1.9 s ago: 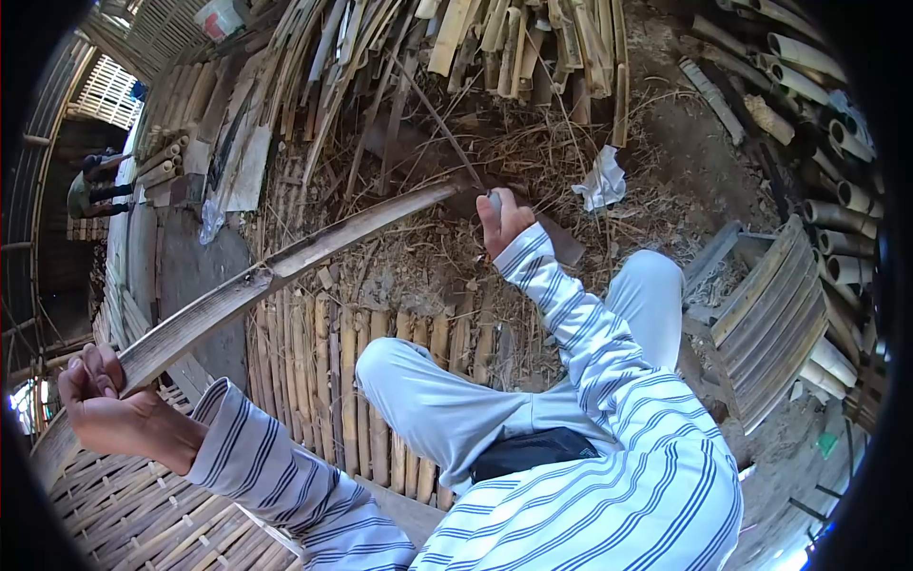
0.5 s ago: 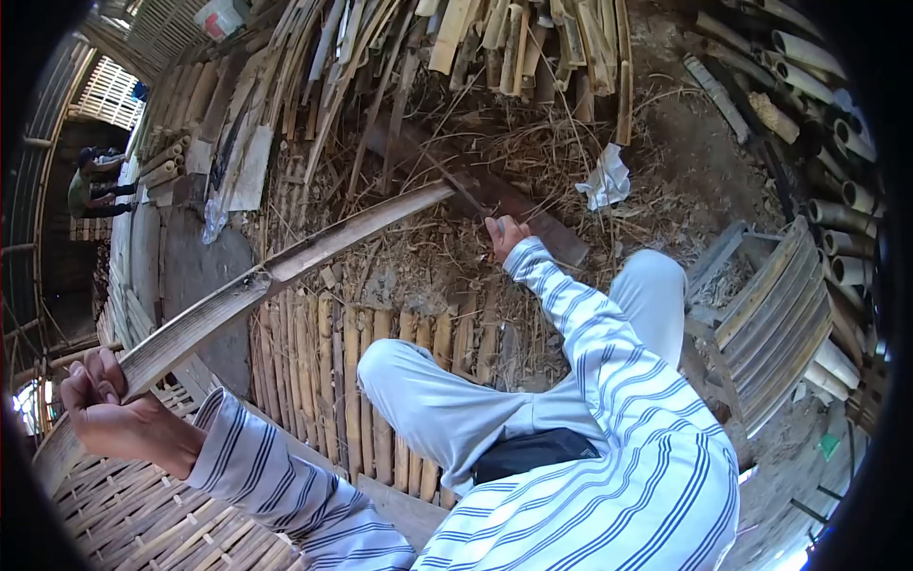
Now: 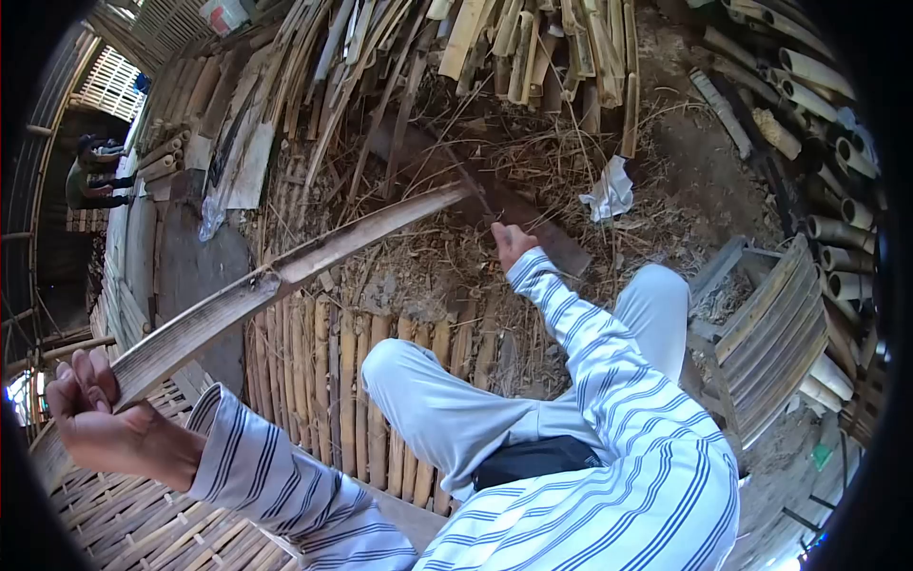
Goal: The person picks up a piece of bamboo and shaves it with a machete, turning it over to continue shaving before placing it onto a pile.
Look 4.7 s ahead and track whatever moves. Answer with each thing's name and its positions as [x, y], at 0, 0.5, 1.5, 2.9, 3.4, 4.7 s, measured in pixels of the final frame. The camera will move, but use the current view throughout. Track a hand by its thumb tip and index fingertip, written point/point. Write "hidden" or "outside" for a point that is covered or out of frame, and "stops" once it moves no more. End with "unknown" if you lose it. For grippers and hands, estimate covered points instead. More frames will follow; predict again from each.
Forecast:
machete with gray handle: [475, 191] [481, 209] [477, 179] [502, 218] [503, 220] [511, 231]
left hand: [78, 370]/[86, 397] [70, 377]/[78, 408] [73, 383]/[82, 404] [76, 370]/[87, 406] [73, 366]/[77, 385] [64, 355]/[76, 393]
right hand: [497, 226]/[504, 237] [497, 232]/[507, 244] [495, 212]/[507, 219] [523, 261]/[540, 250] [517, 259]/[535, 246] [522, 261]/[542, 254]

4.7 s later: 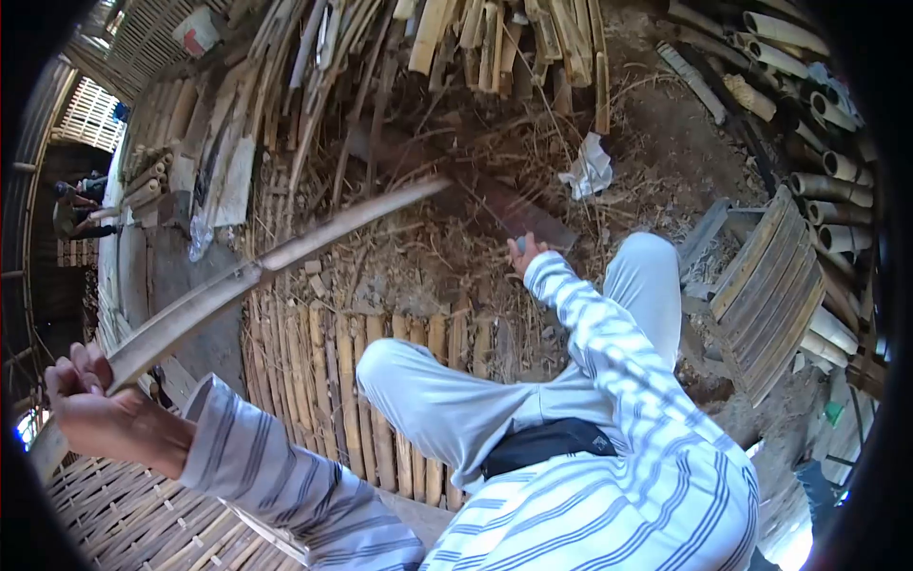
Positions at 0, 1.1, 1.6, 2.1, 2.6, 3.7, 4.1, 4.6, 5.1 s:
long split bamboo slat: [240, 283] [208, 298] [134, 169] [115, 175] hidden [207, 366] [170, 347] [99, 370] [83, 362]
machete with gray handle: [494, 216] [490, 210] [346, 51] [411, 65] hidden [430, 252] [519, 202] [259, 152] [304, 210]
right hand: [508, 244]/[527, 236] [505, 236]/[522, 240] [360, 175]/[380, 135] [417, 197]/[442, 163] unknown

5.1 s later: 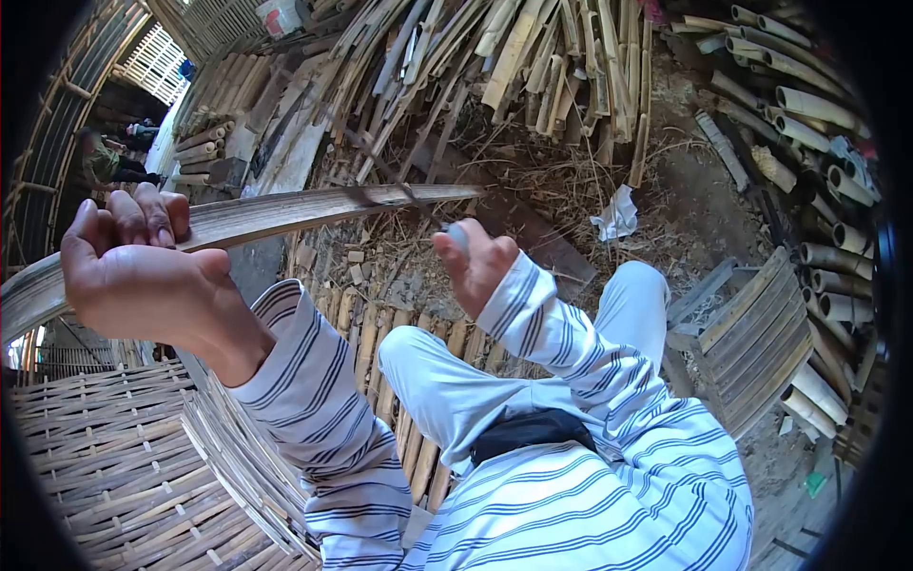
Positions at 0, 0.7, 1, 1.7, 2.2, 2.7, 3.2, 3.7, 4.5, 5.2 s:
long split bamboo slat: [250, 218] [258, 256] [262, 266] [258, 274] [287, 279] [307, 287] [306, 299] [307, 252] [315, 215] [324, 212]
machete with gray handle: [407, 190] [437, 205] [370, 195] [444, 200] [413, 241] [435, 207] [351, 216] [473, 201] [515, 224] [505, 218]
left hand: [96, 212]/[117, 261] [99, 254]/[126, 308] [99, 264]/[135, 319] [100, 288]/[135, 339] [109, 318]/[149, 365] [113, 335]/[156, 378] [125, 353]/[165, 398] [100, 357]/[126, 332] [41, 342]/[91, 275] [45, 316]/[90, 276]
right hand: [444, 241]/[463, 246] [462, 251]/[479, 258] [418, 258]/[441, 247] [478, 255]/[495, 260] [440, 270]/[462, 269] [451, 256]/[465, 266] [409, 285]/[438, 282] [500, 249]/[511, 257] [511, 240]/[518, 251] [509, 238]/[516, 251]

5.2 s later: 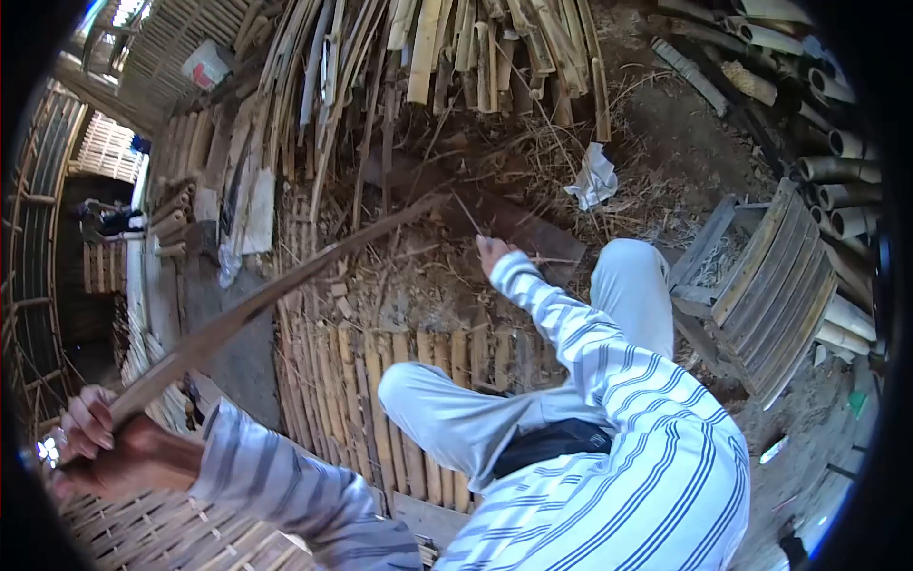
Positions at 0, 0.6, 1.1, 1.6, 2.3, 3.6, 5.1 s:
long split bamboo slat: [242, 311] [210, 326] [104, 299] [93, 255] [94, 350] [308, 486] hidden
machete with gray handle: [469, 217] [478, 195] [491, 179] [500, 184] [502, 181] [493, 195] [551, 132]
right hand: [479, 239]/[492, 248] [506, 243]/[517, 255] [519, 226]/[520, 248] [524, 224]/[524, 248] [528, 222]/[528, 247] [502, 211]/[512, 232] [550, 209]/[563, 212]

